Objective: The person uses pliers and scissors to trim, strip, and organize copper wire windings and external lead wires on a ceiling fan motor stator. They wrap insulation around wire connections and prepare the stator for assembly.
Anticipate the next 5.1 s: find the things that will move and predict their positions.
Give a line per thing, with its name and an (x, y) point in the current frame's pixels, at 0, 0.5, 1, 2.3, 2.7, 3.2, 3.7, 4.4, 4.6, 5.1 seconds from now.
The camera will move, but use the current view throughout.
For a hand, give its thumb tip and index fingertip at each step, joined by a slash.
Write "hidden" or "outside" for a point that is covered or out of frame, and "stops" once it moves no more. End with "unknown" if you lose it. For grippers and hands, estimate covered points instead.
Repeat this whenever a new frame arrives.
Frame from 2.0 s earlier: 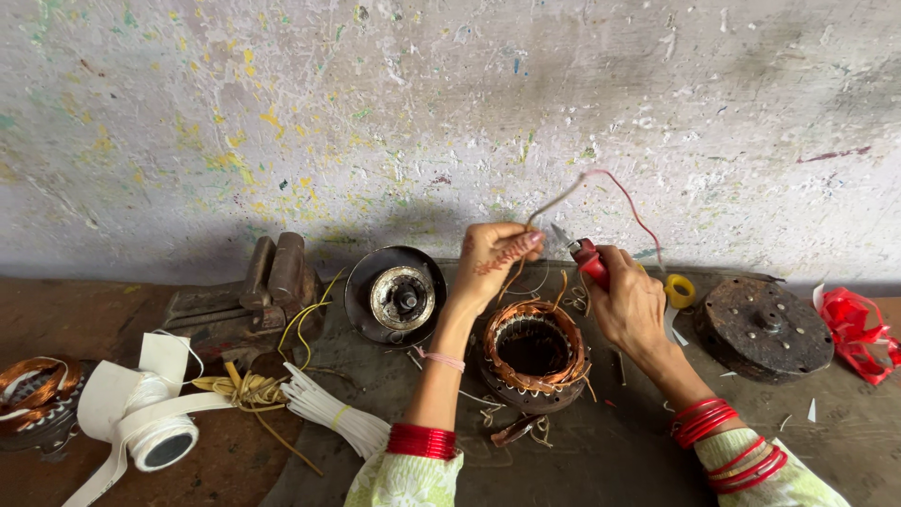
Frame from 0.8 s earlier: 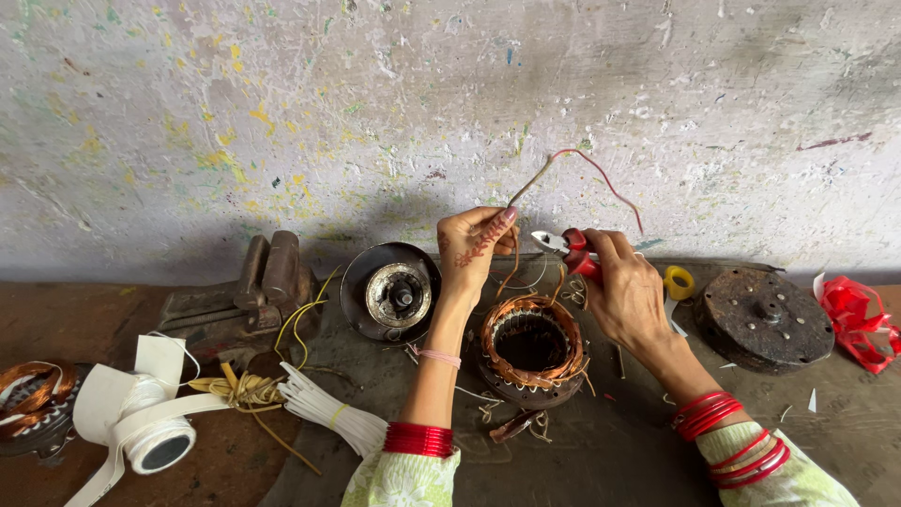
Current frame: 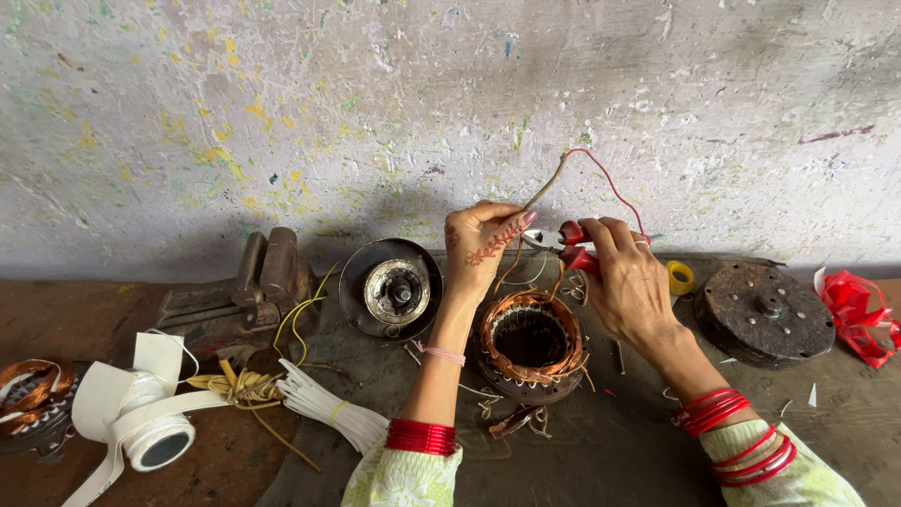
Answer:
red-handled cutting pliers: (579, 248) (576, 252) (579, 250) (583, 244) (586, 245) (588, 255) (590, 256) (601, 288) stops
red lead wire with tan sleeve: (563, 158) (579, 160) (510, 150) (538, 139) (550, 145) (580, 160) (562, 136) (372, 194) (356, 225) (294, 251)
left hand: (530, 217)/(528, 212) (528, 213)/(536, 208) (506, 210)/(513, 207) (532, 214)/(527, 202) (534, 219)/(530, 207) (542, 222)/(545, 213) (531, 205)/(537, 198) (332, 241)/(326, 224) (319, 271)/(317, 257) (271, 304)/(269, 292)
right hand: (585, 264)/(584, 221) (590, 266)/(585, 231) (589, 270)/(589, 225) (589, 266)/(591, 217) (589, 259)/(597, 223) (587, 273)/(597, 238) (590, 266)/(603, 244) (580, 308)/(623, 277) (580, 309)/(621, 279) (578, 319)/(612, 277)

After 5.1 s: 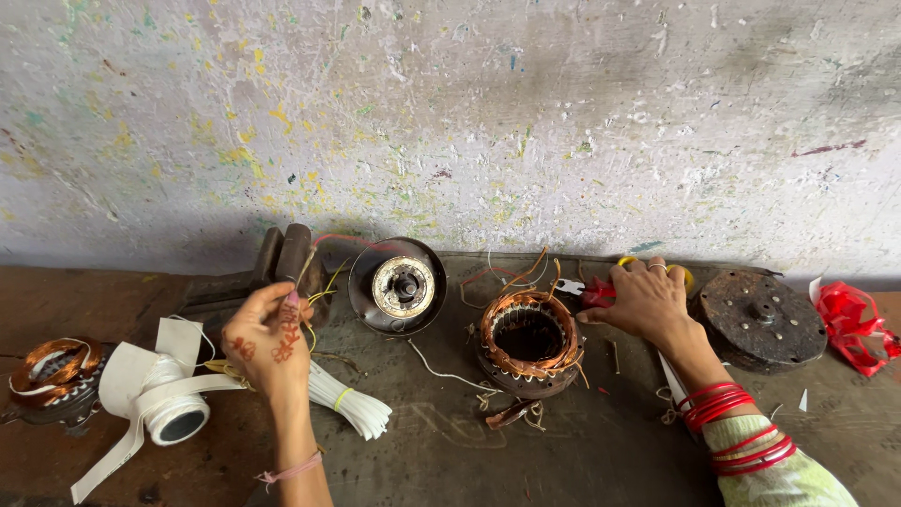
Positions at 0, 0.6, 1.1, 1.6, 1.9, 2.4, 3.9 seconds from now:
red-handled cutting pliers: (600, 293) (609, 289) (618, 297) (618, 297) (618, 297) (618, 297) (622, 261)
copper-wound fan stator: (528, 342) (528, 342) (528, 342) (528, 342) (530, 342) (536, 365) (530, 377)
red lead wire with tan sleeve: (314, 246) (314, 300) stops
red lead wire with tan sleeve: hidden hidden hidden hidden hidden (552, 296) (523, 215)
left hand: (292, 294)/(291, 284) (292, 333)/(272, 333) (509, 272)/(501, 280) (501, 270)/(489, 284) (515, 321)/(472, 312) (524, 337)/(520, 312) (537, 255)/(540, 238)
right hand: (581, 321)/(616, 282) (579, 306)/(614, 284) (553, 268)/(551, 263) (543, 283)/(554, 314) (542, 288)/(553, 315) (572, 303)/(563, 294) (625, 274)/(642, 268)

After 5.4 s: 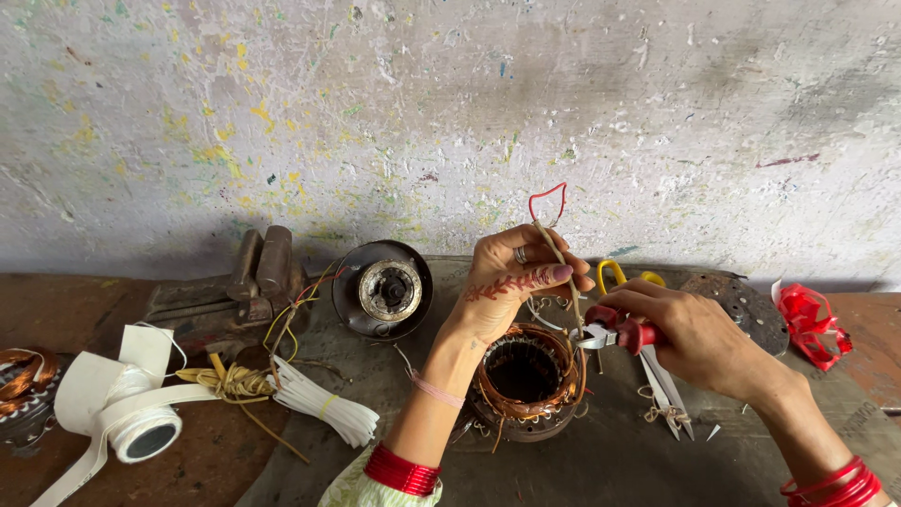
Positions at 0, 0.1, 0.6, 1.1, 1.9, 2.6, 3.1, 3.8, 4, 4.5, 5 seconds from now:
red-handled cutting pliers: (628, 331) (628, 329) (630, 318) (652, 324) (653, 336) (651, 342) (651, 343) (651, 347) (655, 352) (655, 352) (649, 346)
red lead wire with tan sleeve: (536, 223) (535, 222) (541, 224) (618, 218) (622, 211) (619, 211) (619, 211) (621, 212) stops
left hand: (566, 273)/(564, 254) (563, 273)/(562, 254) (569, 276)/(567, 257) (591, 310)/(602, 297) (602, 307)/(611, 298) stops
right hand: (629, 337)/(591, 304) (633, 336)/(591, 300) (634, 324)/(604, 286) (659, 335)/(646, 296) (651, 347)/(632, 308) (651, 355)/(637, 312) (651, 355)/(630, 312) (657, 358)/(639, 328) (662, 354)/(643, 347) (663, 358)/(651, 342) (652, 351)/(637, 317)

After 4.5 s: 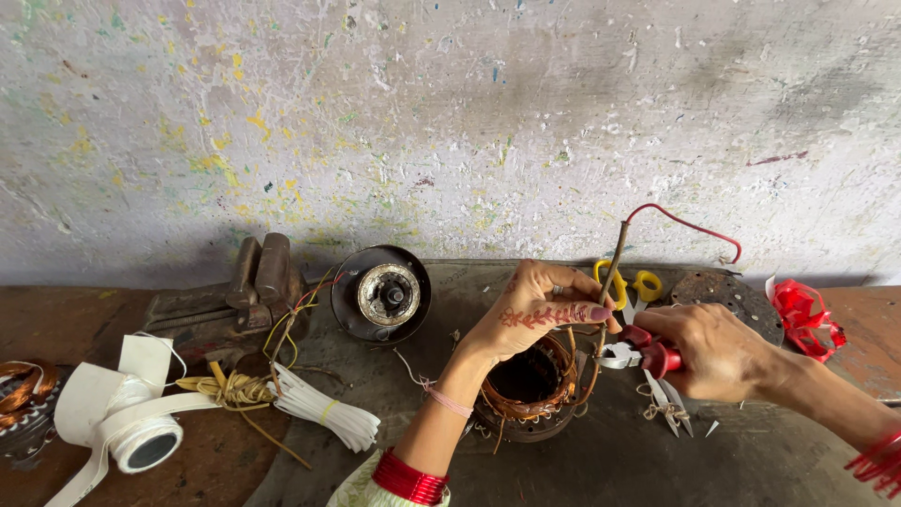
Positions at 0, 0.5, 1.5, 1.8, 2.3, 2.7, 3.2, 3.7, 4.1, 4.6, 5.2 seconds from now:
red-handled cutting pliers: (653, 352) (647, 346) (648, 354) (645, 358) (648, 313) (625, 309) (612, 325) (622, 329) (622, 329) (622, 329) (613, 335)
copper-wound fan stator: (528, 383) (528, 383) (528, 383) (528, 383) (528, 383) (528, 383) (528, 383) (524, 382) (522, 372) (505, 334) (508, 344)
red lead wire with tan sleeve: (625, 223) (623, 216) (621, 230) (599, 218) (457, 142) (273, 229) (294, 245) (316, 263) stops
left hand: (600, 316)/(611, 308) (598, 310)/(609, 303) (606, 318)/(619, 313) (600, 311)/(613, 305) (438, 223)/(442, 213) (269, 282)/(258, 280) (325, 206)/(317, 215) (513, 365)/(505, 315) (491, 338)/(482, 315) (504, 296)/(495, 270) (534, 352)/(520, 349)
right hand: (661, 357)/(649, 342) (650, 351)/(635, 317) (653, 353)/(632, 339) (647, 362)/(630, 341) (636, 326)/(645, 301) (630, 321)/(631, 303) (595, 345)/(622, 300) (585, 350)/(585, 378) (574, 344)/(568, 374) (561, 337)/(568, 359) (592, 362)/(611, 306)

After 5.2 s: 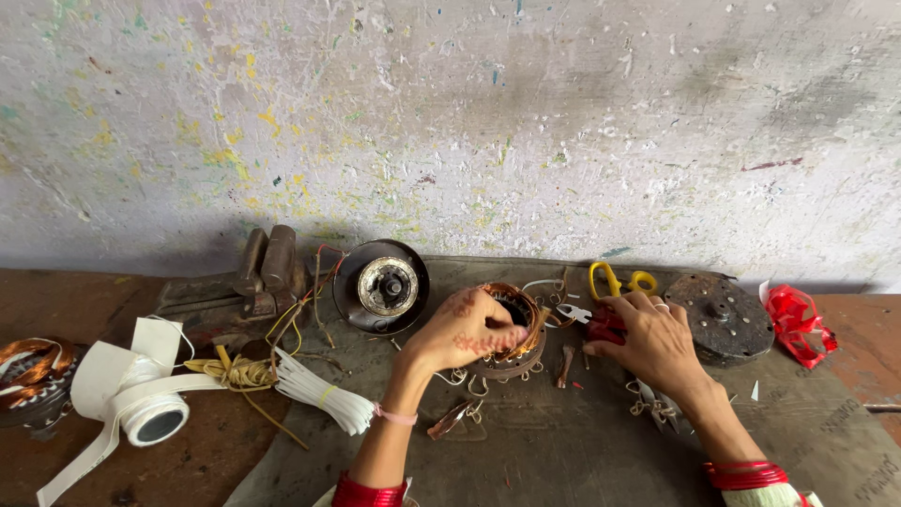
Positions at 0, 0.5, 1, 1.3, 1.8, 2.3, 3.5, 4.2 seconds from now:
red-handled cutting pliers: (608, 325) (621, 324) (671, 281) (666, 275) (604, 336) (583, 349) (576, 362) (605, 309)
copper-wound fan stator: (504, 330) (508, 323) (508, 323) (508, 323) (508, 323) (508, 323) (502, 317) (505, 300)
left hand: (528, 337)/(516, 335) (522, 353)/(509, 343) (515, 351)/(514, 338) (516, 347)/(511, 337) (506, 346)/(505, 337) (515, 332)/(509, 323) (502, 384)/(503, 330) (534, 359)/(519, 295)
right hand: (587, 351)/(607, 298) (620, 350)/(630, 309) (674, 277)/(637, 268) (646, 286)/(639, 275) (612, 342)/(603, 299) (613, 360)/(587, 320) (600, 391)/(593, 333) (622, 330)/(618, 284)

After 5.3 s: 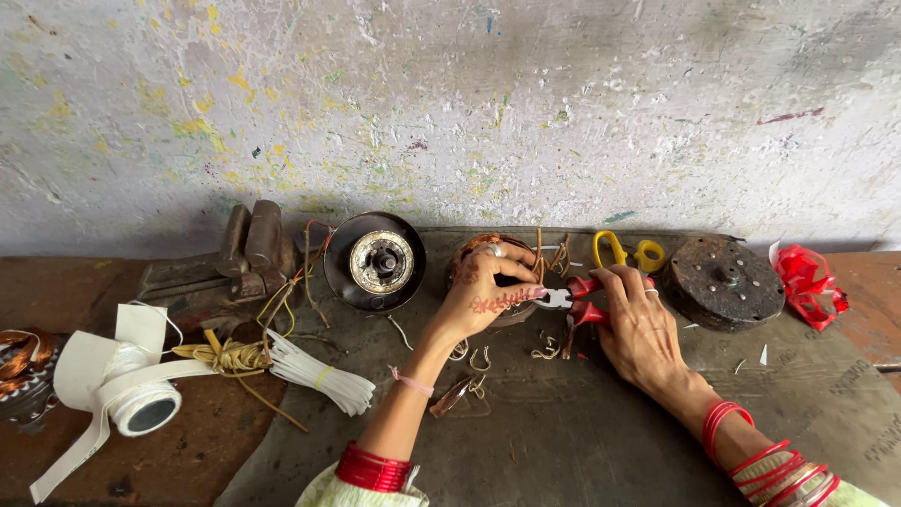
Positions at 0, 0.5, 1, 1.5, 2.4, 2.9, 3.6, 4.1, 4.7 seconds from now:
left hand: (543, 295)/(535, 283) (547, 290)/(539, 275) (547, 289)/(539, 274) (546, 284)/(537, 271) (547, 287)/(538, 273) (548, 288)/(543, 277) (546, 291)/(540, 279) (539, 285)/(537, 278) (544, 325)/(519, 264)
right hand: (603, 323)/(597, 271) (594, 324)/(591, 275) (596, 337)/(598, 289) (599, 331)/(597, 291) (593, 334)/(600, 310) (600, 336)/(599, 286) (598, 339)/(604, 307) (605, 336)/(605, 289) (614, 339)/(613, 287)

